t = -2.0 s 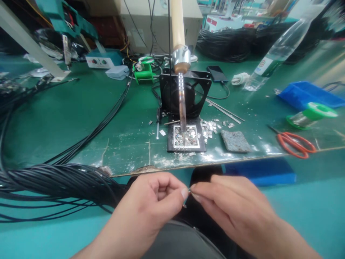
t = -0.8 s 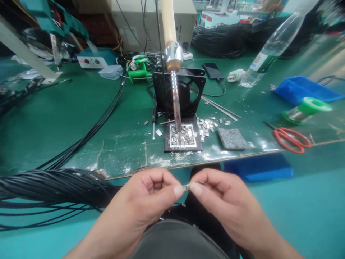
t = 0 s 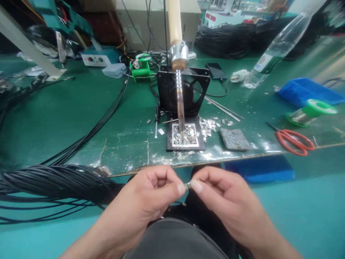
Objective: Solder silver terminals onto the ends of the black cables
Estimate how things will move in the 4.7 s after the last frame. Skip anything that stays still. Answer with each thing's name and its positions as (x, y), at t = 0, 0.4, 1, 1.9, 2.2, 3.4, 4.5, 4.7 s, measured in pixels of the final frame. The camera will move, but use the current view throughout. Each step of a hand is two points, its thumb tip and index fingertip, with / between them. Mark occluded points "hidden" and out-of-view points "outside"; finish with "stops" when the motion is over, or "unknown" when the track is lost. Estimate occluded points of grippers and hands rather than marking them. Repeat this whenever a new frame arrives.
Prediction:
thin black cable: (185, 187) (186, 186) (186, 186) hidden hidden (185, 185) (182, 202) (182, 201)
left hand: (188, 184)/(178, 195) (191, 186)/(178, 194) (192, 186)/(180, 193) (192, 185)/(178, 192) (191, 186)/(178, 191) (189, 185)/(179, 191) (191, 190)/(184, 198) (190, 188)/(183, 198)
right hand: (190, 181)/(193, 195) (189, 180)/(192, 193) (190, 179)/(193, 193) (202, 187)/(188, 190) (203, 185)/(186, 186) (190, 180)/(196, 197) (202, 189)/(192, 195) (203, 191)/(190, 192)

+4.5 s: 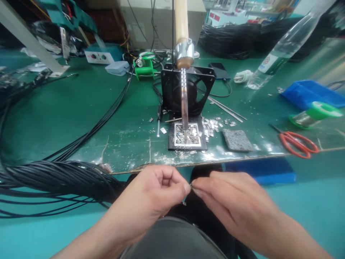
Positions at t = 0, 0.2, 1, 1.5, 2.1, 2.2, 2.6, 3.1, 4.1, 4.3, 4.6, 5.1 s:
small silver terminal: (191, 186) (191, 187) (190, 185) (191, 183) (192, 183) (192, 183) (193, 183) (192, 186) (192, 184) (192, 182) (192, 177) (191, 176)
thin black cable: (184, 201) (184, 201) (187, 186) (188, 183) (188, 184) (189, 184) (189, 184) (189, 186) (189, 185) (189, 182) (189, 178) (188, 177)
left hand: (193, 189)/(186, 197) (193, 187)/(185, 197) (195, 189)/(181, 193) (194, 182)/(182, 191) (193, 182)/(182, 192) (193, 182)/(183, 191) (193, 181)/(185, 191) (193, 184)/(183, 196) (192, 186)/(185, 192) (191, 185)/(185, 189) (192, 178)/(183, 183) (191, 179)/(182, 183)
right hand: (205, 188)/(194, 194) (205, 190)/(192, 192) (209, 192)/(194, 189) (193, 181)/(196, 197) (194, 181)/(197, 198) (194, 181)/(197, 197) (194, 180)/(197, 196) (194, 183)/(197, 198) (194, 180)/(198, 197) (193, 179)/(198, 195) (194, 174)/(197, 189) (193, 173)/(197, 187)

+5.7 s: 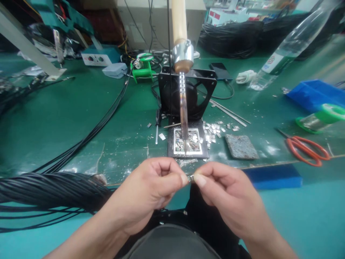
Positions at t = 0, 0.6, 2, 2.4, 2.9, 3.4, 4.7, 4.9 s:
small silver terminal: (191, 178) (188, 164) (187, 155) (187, 155) (186, 155) (190, 165) (189, 163) (188, 159)
thin black cable: (188, 179) (184, 165) (184, 156) (184, 156) (184, 156) (187, 166) (186, 165) (185, 160)
left hand: (189, 183)/(181, 186) (186, 169)/(177, 170) (187, 158)/(177, 160) (188, 157)/(177, 159) (189, 155)/(177, 160) (192, 163)/(181, 174) (193, 166)/(182, 174) (188, 158)/(180, 170)
right hand: (194, 175)/(196, 189) (191, 162)/(194, 175) (191, 150)/(191, 164) (191, 150)/(192, 164) (190, 150)/(191, 163) (193, 163)/(193, 177) (193, 162)/(192, 176) (192, 156)/(192, 171)

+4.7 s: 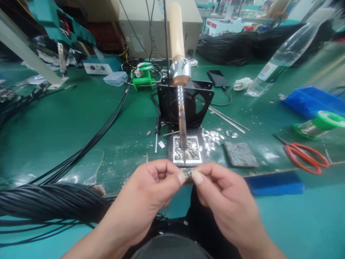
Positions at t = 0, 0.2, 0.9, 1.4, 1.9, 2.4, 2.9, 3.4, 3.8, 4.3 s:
small silver terminal: (189, 174) (188, 170) (187, 165) (187, 165) (187, 165) (187, 165) (189, 171) (188, 191) (187, 196) (188, 195)
thin black cable: (185, 176) (185, 171) (184, 166) (185, 166) (184, 166) (184, 166) (186, 173) (185, 197) (185, 202) (186, 200)
left hand: (193, 177)/(182, 186) (188, 169)/(180, 181) (189, 163)/(180, 174) (189, 164)/(180, 174) (190, 164)/(180, 174) (190, 164)/(179, 175) (189, 170)/(182, 184) (187, 196)/(185, 209) (187, 203)/(184, 216) (186, 200)/(184, 212)
right hand: (193, 173)/(192, 187) (191, 167)/(192, 182) (190, 161)/(191, 176) (190, 161)/(191, 174) (191, 160)/(192, 175) (190, 161)/(191, 175) (192, 171)/(192, 185) (190, 189)/(188, 200) stops

